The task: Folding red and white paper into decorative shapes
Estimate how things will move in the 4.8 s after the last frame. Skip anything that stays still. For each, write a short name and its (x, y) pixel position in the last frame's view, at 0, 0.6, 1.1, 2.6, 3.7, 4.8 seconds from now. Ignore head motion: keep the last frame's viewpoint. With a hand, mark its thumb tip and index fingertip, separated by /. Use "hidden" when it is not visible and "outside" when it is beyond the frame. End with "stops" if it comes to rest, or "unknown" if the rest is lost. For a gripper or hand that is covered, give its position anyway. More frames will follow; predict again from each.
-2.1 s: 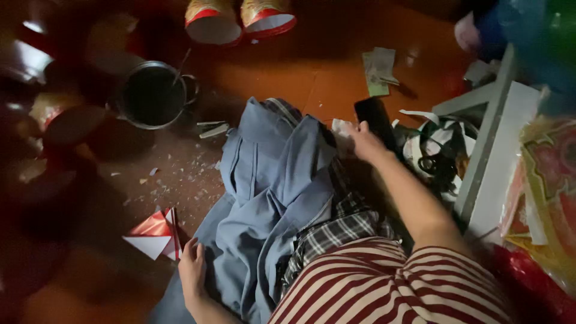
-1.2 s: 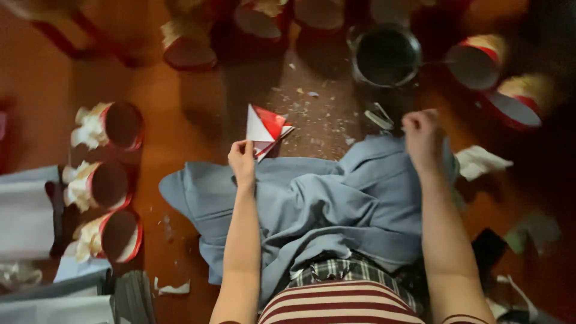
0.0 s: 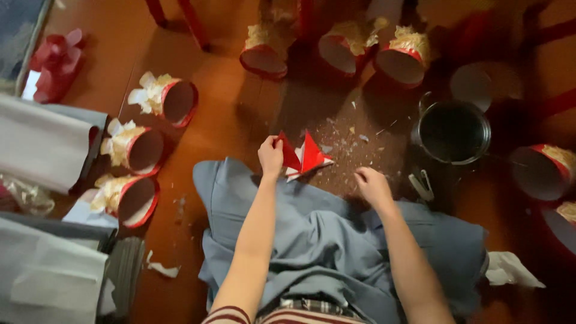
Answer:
red and white paper triangle: (288, 153) (292, 182) (315, 211) (311, 256) (313, 239) (314, 240)
left hand: (279, 141)/(279, 138) (285, 170)/(282, 158) (305, 217)/(308, 202) (319, 239)/(319, 234) (312, 217)/(316, 219) (315, 222)/(317, 221)
right hand: (355, 175)/(354, 171) (312, 181)/(310, 159) (339, 215)/(339, 209) (343, 230)/(332, 229) (319, 204)/(318, 203) (346, 194)/(342, 193)

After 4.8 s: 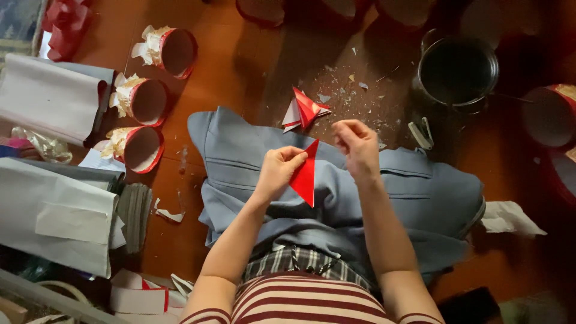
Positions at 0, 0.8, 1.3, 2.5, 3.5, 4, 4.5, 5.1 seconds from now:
red and white paper triangle: (305, 176) (306, 145) (297, 174) (312, 154) (366, 126) (359, 97) stops
red and white paper triangle: hidden hidden hidden hidden (306, 106) (302, 104) (310, 94) (332, 93)
left hand: (307, 157)/(309, 157) (300, 148)/(294, 127) (285, 190)/(294, 180) (311, 150)/(317, 163) (326, 152)/(329, 158) (300, 118)/(298, 114) (308, 119)/(305, 114) (297, 117)/(295, 113)
right hand: (336, 126)/(333, 125) (324, 139)/(325, 136) (327, 167)/(318, 165) (317, 135)/(318, 139) (377, 107)/(377, 115) (312, 111)/(315, 105) (321, 104)/(323, 98) (345, 110)/(344, 104)

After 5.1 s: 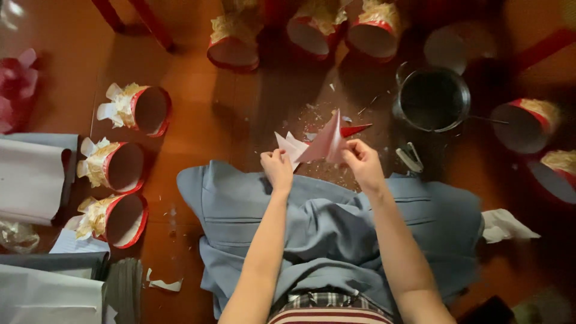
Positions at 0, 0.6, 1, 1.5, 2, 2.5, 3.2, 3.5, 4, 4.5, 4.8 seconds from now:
red and white paper triangle: (326, 144) (326, 186) (336, 212) (336, 220) (338, 208) (323, 203) (305, 243) (313, 213) (323, 216) (326, 206) (330, 207)
left hand: (285, 158)/(283, 154) (320, 169)/(316, 165) (328, 192)/(327, 186) (331, 190)/(332, 189) (324, 197)/(325, 196) (321, 198)/(323, 191) (319, 229)/(319, 231) (321, 206)/(321, 208) (327, 206)/(328, 216) (326, 202)/(327, 214) (328, 201)/(334, 214)
right hand: (339, 155)/(337, 149) (324, 184)/(321, 181) (333, 177)/(333, 176) (333, 178)/(332, 182) (340, 176)/(340, 177) (343, 171)/(343, 171) (338, 214)/(325, 215) (319, 192)/(313, 184) (323, 182)/(322, 179) (325, 179)/(330, 182) (333, 180)/(330, 182)

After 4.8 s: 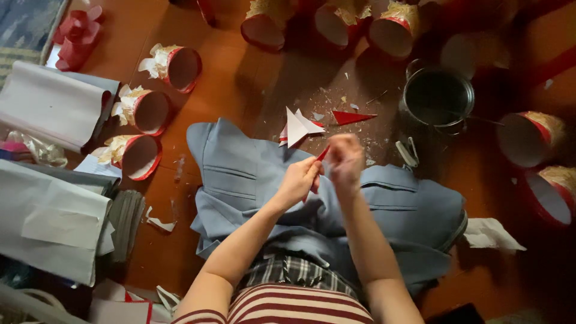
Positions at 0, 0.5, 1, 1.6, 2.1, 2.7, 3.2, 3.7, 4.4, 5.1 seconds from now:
red and white paper triangle: (319, 162) (315, 165) (327, 167) (321, 161) (297, 137) (308, 133) (344, 125) (355, 118) stops
red and white paper triangle: hidden hidden hidden hidden hidden (297, 123) (297, 123) (306, 121) (320, 118) (322, 168)
left hand: (319, 162)/(323, 175) (322, 156)/(324, 148) (328, 162)/(326, 164) (322, 157)/(323, 151) (299, 135)/(299, 134) (302, 140)/(299, 142) (338, 130)/(333, 130) (303, 131)/(294, 131) (311, 139)/(309, 108) (303, 162)/(310, 154)
right hand: (329, 146)/(325, 146) (323, 145)/(326, 148) (337, 140)/(340, 143) (327, 139)/(329, 138) (308, 154)/(311, 152) (308, 156)/(318, 154) (367, 132)/(374, 136) (353, 134)/(353, 131) (334, 145)/(337, 133) (347, 160)/(345, 149)

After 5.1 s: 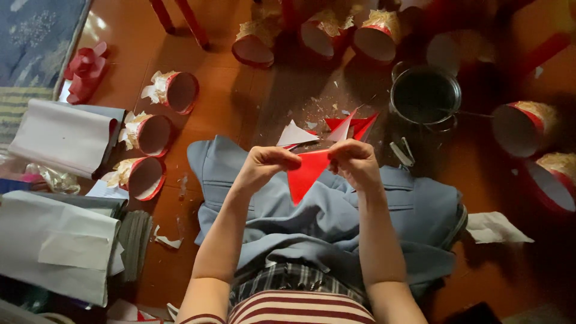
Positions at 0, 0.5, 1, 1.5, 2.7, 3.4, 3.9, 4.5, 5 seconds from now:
red and white paper triangle: (305, 173) (299, 174) (303, 170) (302, 176) (308, 178) (300, 158) (294, 179) (298, 166) (305, 171)
left hand: (293, 169)/(298, 161) (307, 166)/(307, 163) (308, 156)/(306, 150) (309, 157)/(311, 154) (308, 161)/(310, 161) (298, 156)/(295, 140) (288, 194)/(300, 171) (305, 163)/(307, 172) (310, 161)/(310, 176)
right hand: (336, 163)/(333, 153) (327, 164)/(319, 162) (310, 150)/(312, 150) (311, 147)/(311, 146) (309, 151)/(312, 153) (320, 146)/(320, 143) (323, 170)/(316, 166) (314, 157)/(307, 144) (313, 148)/(312, 147)

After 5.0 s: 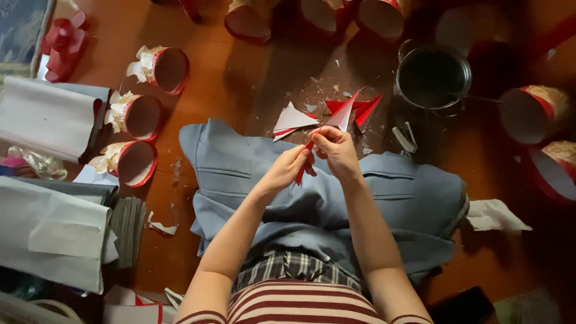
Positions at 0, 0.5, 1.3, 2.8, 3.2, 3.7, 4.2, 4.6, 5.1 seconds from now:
red and white paper triangle: (305, 161) (307, 161) (311, 163) (354, 127) stops
red and white paper triangle: hidden hidden hidden (272, 103) (273, 124) (274, 154) (272, 140) (275, 132) (282, 162)
left hand: (310, 150)/(310, 165) (310, 150)/(313, 166) (314, 151)/(315, 150) (270, 87)/(266, 83) (275, 109)/(272, 105) (275, 138)/(279, 125) (273, 134)/(283, 137) (281, 141)/(274, 142) (274, 164)/(276, 148)
right hand: (312, 135)/(311, 134) (314, 132)/(314, 136) (314, 139)/(315, 139) (307, 144)/(296, 129) (278, 140)/(276, 138) (291, 153)/(284, 146) (305, 147)/(303, 139) (304, 137)/(305, 129) (316, 149)/(313, 138)

